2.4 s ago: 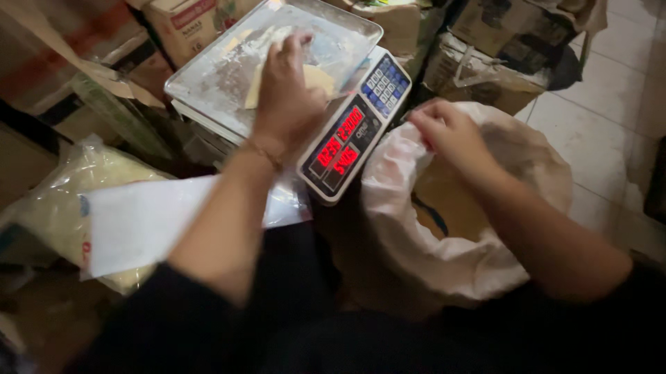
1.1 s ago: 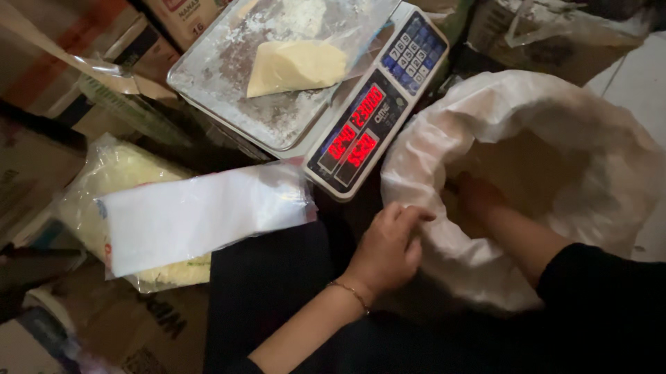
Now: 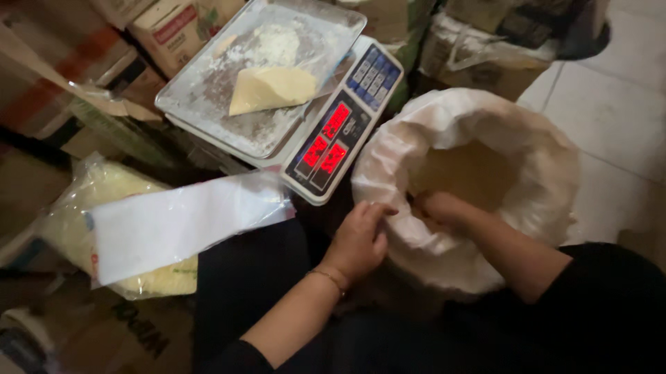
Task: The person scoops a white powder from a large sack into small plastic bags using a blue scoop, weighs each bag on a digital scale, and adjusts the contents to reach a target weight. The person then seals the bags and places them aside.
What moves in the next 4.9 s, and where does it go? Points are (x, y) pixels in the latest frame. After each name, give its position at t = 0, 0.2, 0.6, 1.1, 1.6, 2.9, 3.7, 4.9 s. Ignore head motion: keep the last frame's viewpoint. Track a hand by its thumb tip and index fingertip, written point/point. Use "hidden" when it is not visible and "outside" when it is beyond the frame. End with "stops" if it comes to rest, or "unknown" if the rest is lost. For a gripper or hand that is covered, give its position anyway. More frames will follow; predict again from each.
blue plastic scoop: (413, 201) (427, 182) (469, 176) (427, 118) (397, 67) (326, 61) (473, 111) (502, 120)
small plastic bag filled with powder: (276, 88) (276, 88) (276, 88) (276, 88) (269, 81) (252, 85) (265, 90) (265, 90)
left hand: (382, 230)/(393, 211) (378, 237)/(390, 216) (390, 235)/(404, 212) (367, 184)/(374, 155) (335, 115)/(341, 96) (323, 103)/(329, 101) (395, 227)/(402, 215) (373, 237)/(383, 221)
right hand: (418, 208)/(417, 213) (448, 198)/(453, 210) (496, 195)/(488, 204) (469, 136)/(457, 150) (436, 84)/(423, 94) (367, 46)/(372, 58) (526, 129)/(520, 148) (539, 99)/(545, 98)

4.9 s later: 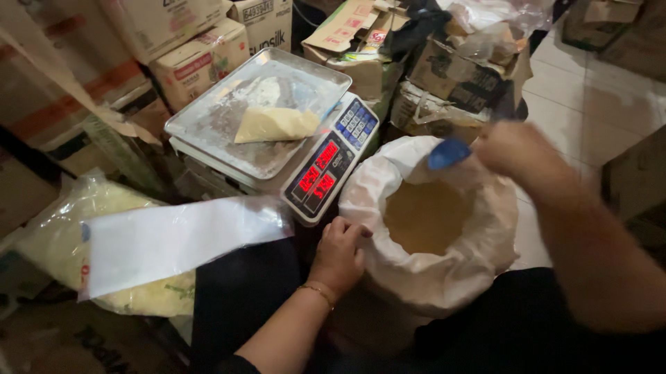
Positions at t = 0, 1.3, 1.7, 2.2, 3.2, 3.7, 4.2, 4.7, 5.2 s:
blue plastic scoop: (451, 154) (342, 117) (353, 112) (440, 187) hidden hidden hidden hidden hidden
small plastic bag filled with powder: (278, 125) (278, 125) (278, 125) (278, 125) (266, 106) (282, 83) (418, 196) (411, 217) (406, 221)
left hand: (357, 250)/(365, 235) (352, 248)/(362, 234) (355, 250)/(364, 234) (355, 248)/(361, 231) (320, 109)/(322, 108) (286, 15)/(279, 15) (428, 147)/(430, 132) (408, 197)/(390, 184) (406, 194)/(404, 188)
right hand: (474, 143)/(478, 144) (375, 120)/(372, 126) (390, 117)/(385, 123) (487, 190)/(485, 203) (397, 214)/(393, 215) (391, 191)/(383, 184) (443, 143)/(433, 131) (436, 202)/(442, 193) (421, 200)/(431, 197)

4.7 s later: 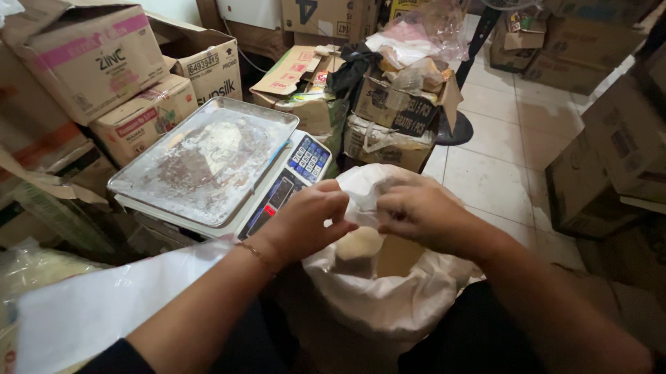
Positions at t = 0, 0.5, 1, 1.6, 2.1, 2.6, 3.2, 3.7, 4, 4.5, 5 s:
small plastic bag filled with powder: (357, 247) (356, 251) (360, 258) (359, 268) (358, 276) (377, 269) (374, 261) (371, 254) (363, 243) (372, 239) (350, 252)
left hand: (354, 228)/(336, 218) (355, 225)/(353, 220) (369, 260)/(364, 221) (368, 234)/(377, 233) (369, 202)/(377, 213) (363, 216)/(371, 209) (386, 231)/(389, 230) (374, 233)/(367, 206) (373, 228)/(373, 232) (365, 234)/(364, 242) (358, 234)/(351, 228)
right hand: (382, 230)/(387, 220) (371, 229)/(381, 224) (349, 239)/(353, 239) (364, 207)/(367, 215) (359, 244)/(347, 222) (351, 230)/(352, 221) (359, 240)/(356, 236) (363, 215)/(357, 220) (363, 215)/(364, 223) (375, 231)/(373, 208) (385, 213)/(394, 233)

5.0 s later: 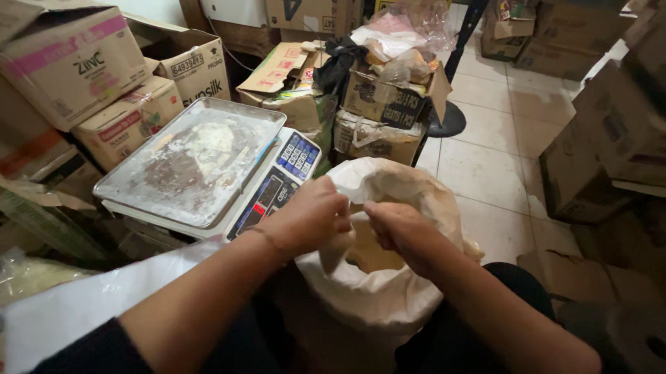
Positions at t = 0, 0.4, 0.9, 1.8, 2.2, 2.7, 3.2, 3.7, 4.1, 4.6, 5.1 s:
small plastic bag filled with powder: (336, 247) (425, 124) (355, 233) (337, 272) (347, 269) (346, 260) (346, 259) (344, 263) (349, 266) (355, 262) (357, 234)
left hand: (346, 229)/(339, 223) (367, 125)/(371, 126) (341, 181)/(348, 183) (334, 234)/(334, 232) (348, 230)/(343, 230) (351, 227)/(347, 217) (346, 224)/(338, 216) (343, 228)/(334, 217) (349, 238)/(353, 247) (349, 247)/(350, 246) (359, 253)/(359, 256)
right hand: (371, 206)/(382, 226) (378, 165)/(375, 181) (361, 189)/(349, 183) (339, 240)/(340, 227) (352, 233)/(352, 228) (356, 229)/(355, 226) (350, 230)/(355, 225) (348, 234)/(354, 229) (359, 230)/(368, 228) (352, 238)/(353, 250) (367, 229)/(370, 241)

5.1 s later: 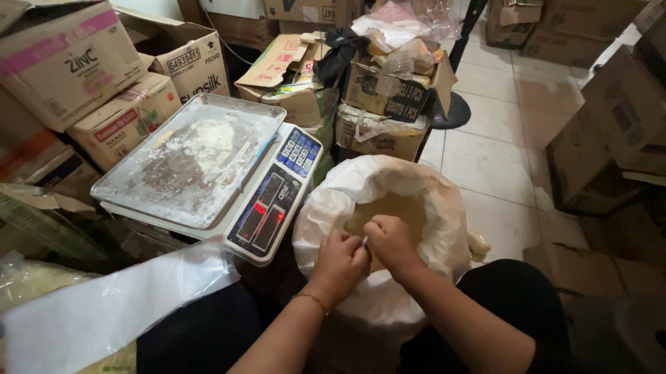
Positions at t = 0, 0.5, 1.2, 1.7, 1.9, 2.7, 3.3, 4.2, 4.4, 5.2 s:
small plastic bag filled with powder: (360, 231) (356, 230) (359, 249) (465, 180) (496, 184) hidden hidden hidden hidden hidden
empty clear plastic bag: hidden hidden hidden hidden hidden hidden hidden (216, 255) (224, 235) (301, 176)
left hand: (362, 250)/(361, 253) (357, 246)/(358, 246) (339, 213)/(349, 208) (360, 237)/(362, 227) (360, 252)/(365, 245) (358, 265)/(365, 262) (250, 222)/(260, 216) (152, 261)/(158, 252) (154, 261)/(157, 251) (260, 210)/(273, 214)
right hand: (370, 225)/(373, 237) (359, 230)/(358, 243) (360, 234)/(353, 228) (481, 169)/(464, 178) (505, 179)/(497, 190) (476, 214)/(477, 215) (274, 246)/(262, 246) (230, 231)/(241, 228) (263, 192)/(272, 191) (362, 143)/(370, 145)

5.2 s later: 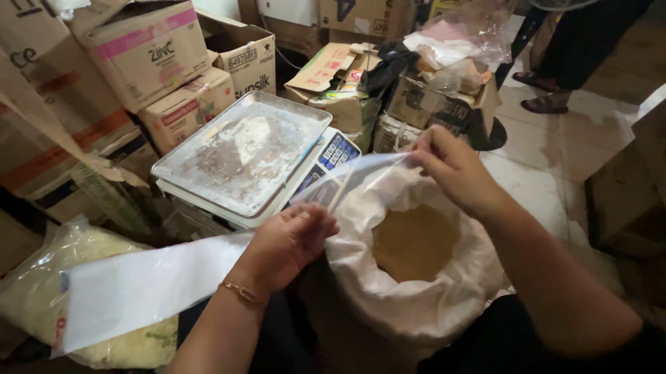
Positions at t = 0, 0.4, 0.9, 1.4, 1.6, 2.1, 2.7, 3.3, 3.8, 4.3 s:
empty clear plastic bag: (354, 182) (344, 216) (365, 209) (365, 224) (378, 236) (341, 258) (369, 287) (364, 267) stops
left hand: (314, 209)/(323, 214) (359, 216)/(350, 225) (374, 214)/(368, 227) (354, 218)/(354, 213) (367, 235)/(381, 233) (314, 226)/(334, 221) (348, 272)/(368, 268) (346, 256)/(364, 250) stops
right hand: (416, 157)/(424, 159) (355, 238)/(358, 222) (386, 215)/(385, 201) (389, 228)/(364, 212) (388, 232)/(377, 228) (425, 235)/(416, 228) (390, 251)/(393, 248) (388, 247)/(392, 243) (425, 253)/(428, 251) (413, 249)/(415, 248)

